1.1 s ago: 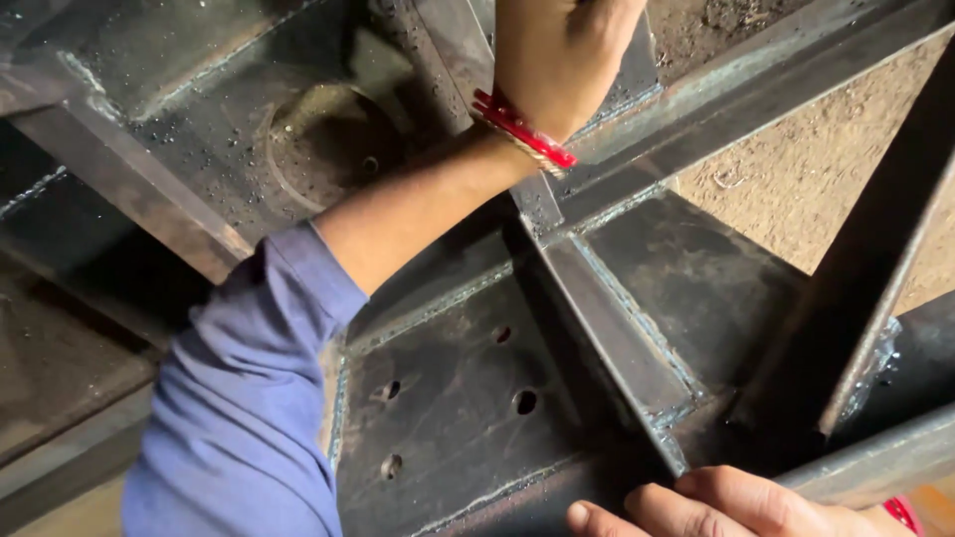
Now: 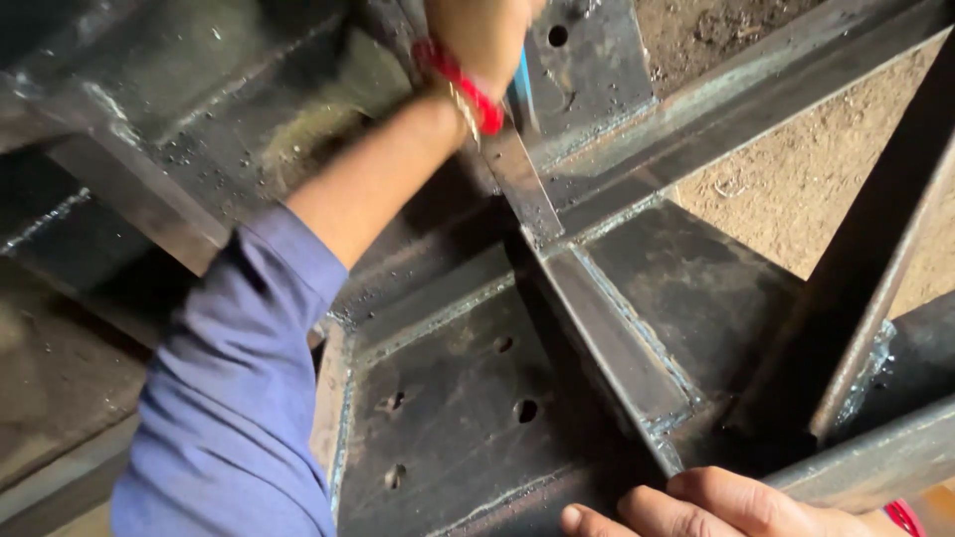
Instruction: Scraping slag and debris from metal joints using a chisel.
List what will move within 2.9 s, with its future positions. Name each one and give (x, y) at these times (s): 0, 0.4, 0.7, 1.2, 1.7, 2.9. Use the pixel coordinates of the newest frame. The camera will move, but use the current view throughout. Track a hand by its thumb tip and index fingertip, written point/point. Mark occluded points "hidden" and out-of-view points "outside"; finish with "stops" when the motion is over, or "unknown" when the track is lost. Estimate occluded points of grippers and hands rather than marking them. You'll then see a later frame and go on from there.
blue metal chisel: (522, 82) (527, 34) (544, 76) (528, 10) (507, 21) (492, 112)
left hand: outside/(509, 30) outside/(504, 25) outside/(501, 24) outside/(520, 35) outside/(477, 2) (507, 6)/(514, 56)
right hand: (667, 526)/(594, 522) (659, 532)/(583, 529) (662, 524)/(582, 524) (633, 495)/(563, 504) (642, 512)/(563, 519) (674, 529)/(596, 514)

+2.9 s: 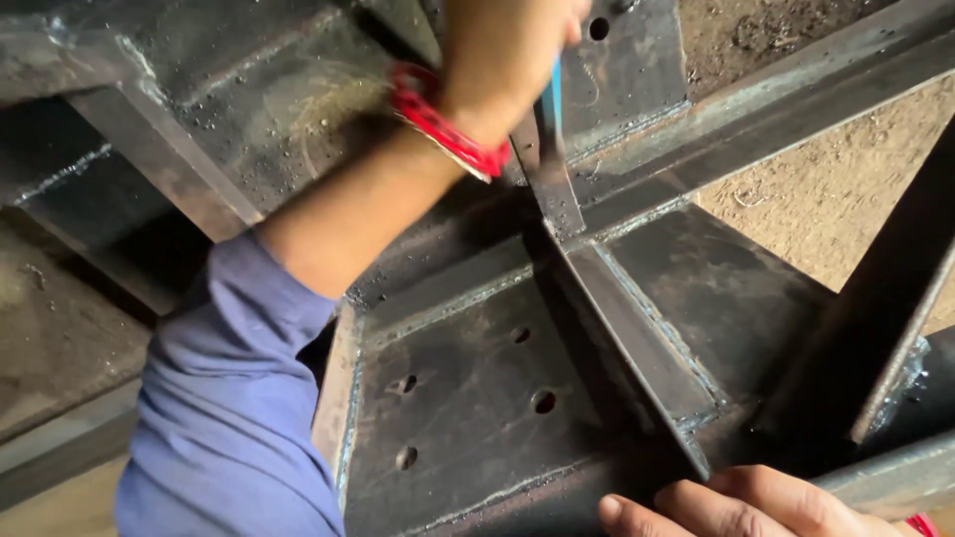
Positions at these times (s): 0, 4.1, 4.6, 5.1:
blue metal chisel: (552, 92) (677, 136) (746, 239) (647, 240)
left hand: outside/(583, 35) (775, 183)/(746, 216) (786, 275)/(711, 283) (699, 266)/(718, 246)
right hand: (698, 531)/(623, 510) outside unknown

